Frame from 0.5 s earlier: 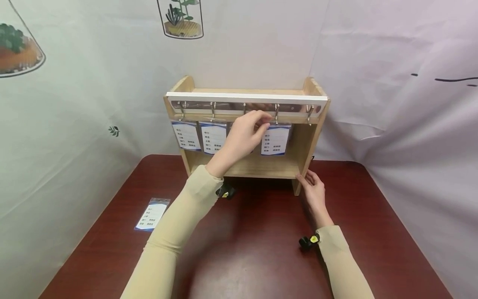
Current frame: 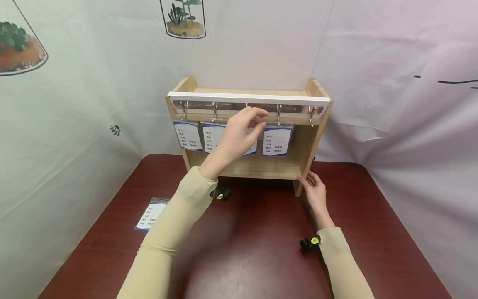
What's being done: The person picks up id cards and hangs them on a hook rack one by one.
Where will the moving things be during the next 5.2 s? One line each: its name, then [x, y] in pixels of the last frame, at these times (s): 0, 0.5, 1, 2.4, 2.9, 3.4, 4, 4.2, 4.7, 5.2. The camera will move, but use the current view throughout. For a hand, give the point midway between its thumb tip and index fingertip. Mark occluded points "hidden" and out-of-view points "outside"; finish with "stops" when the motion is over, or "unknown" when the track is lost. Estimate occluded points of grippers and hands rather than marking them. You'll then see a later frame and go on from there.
left hand: [263, 118] [242, 113] [200, 108] [126, 166] [131, 184] [133, 194] [139, 205] [140, 206] [146, 209] [147, 210]

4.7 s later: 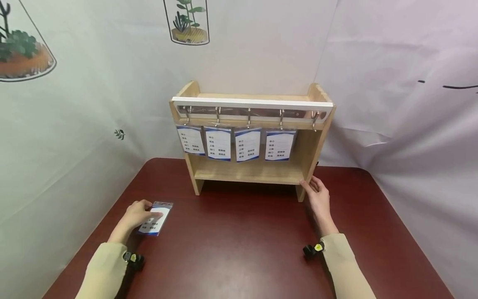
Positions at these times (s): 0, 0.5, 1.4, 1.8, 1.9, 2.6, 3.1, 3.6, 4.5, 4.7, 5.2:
blue and white ID card: [155, 218] [157, 219] [158, 216] [162, 215] [163, 215] [174, 214] [189, 212] [206, 209] [229, 202] [234, 199] [248, 195]
left hand: [148, 213] [149, 214] [150, 211] [155, 210] [158, 209] [171, 206] [187, 204] [204, 202] [228, 196] [233, 194] [245, 190]

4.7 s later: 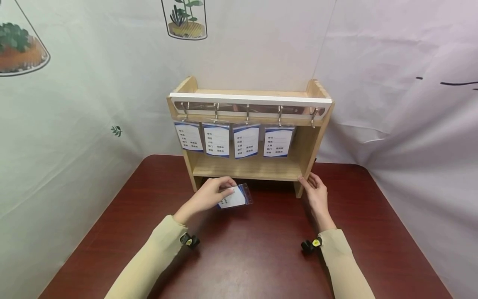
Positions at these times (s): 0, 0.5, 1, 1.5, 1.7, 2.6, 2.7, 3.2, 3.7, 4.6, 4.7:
blue and white ID card: [233, 196] [246, 192] [263, 184] [276, 174] [285, 169] [303, 149] [304, 149] [307, 147] stops
left hand: [232, 190] [243, 187] [258, 180] [274, 168] [279, 164] [296, 144] [297, 143] [299, 140] stops

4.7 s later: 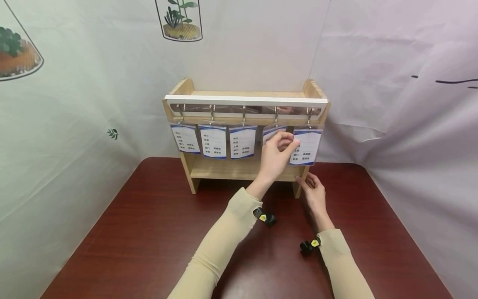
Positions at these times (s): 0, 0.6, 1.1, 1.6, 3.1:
left hand: [296, 139] [295, 141] [297, 144] [298, 152] unknown

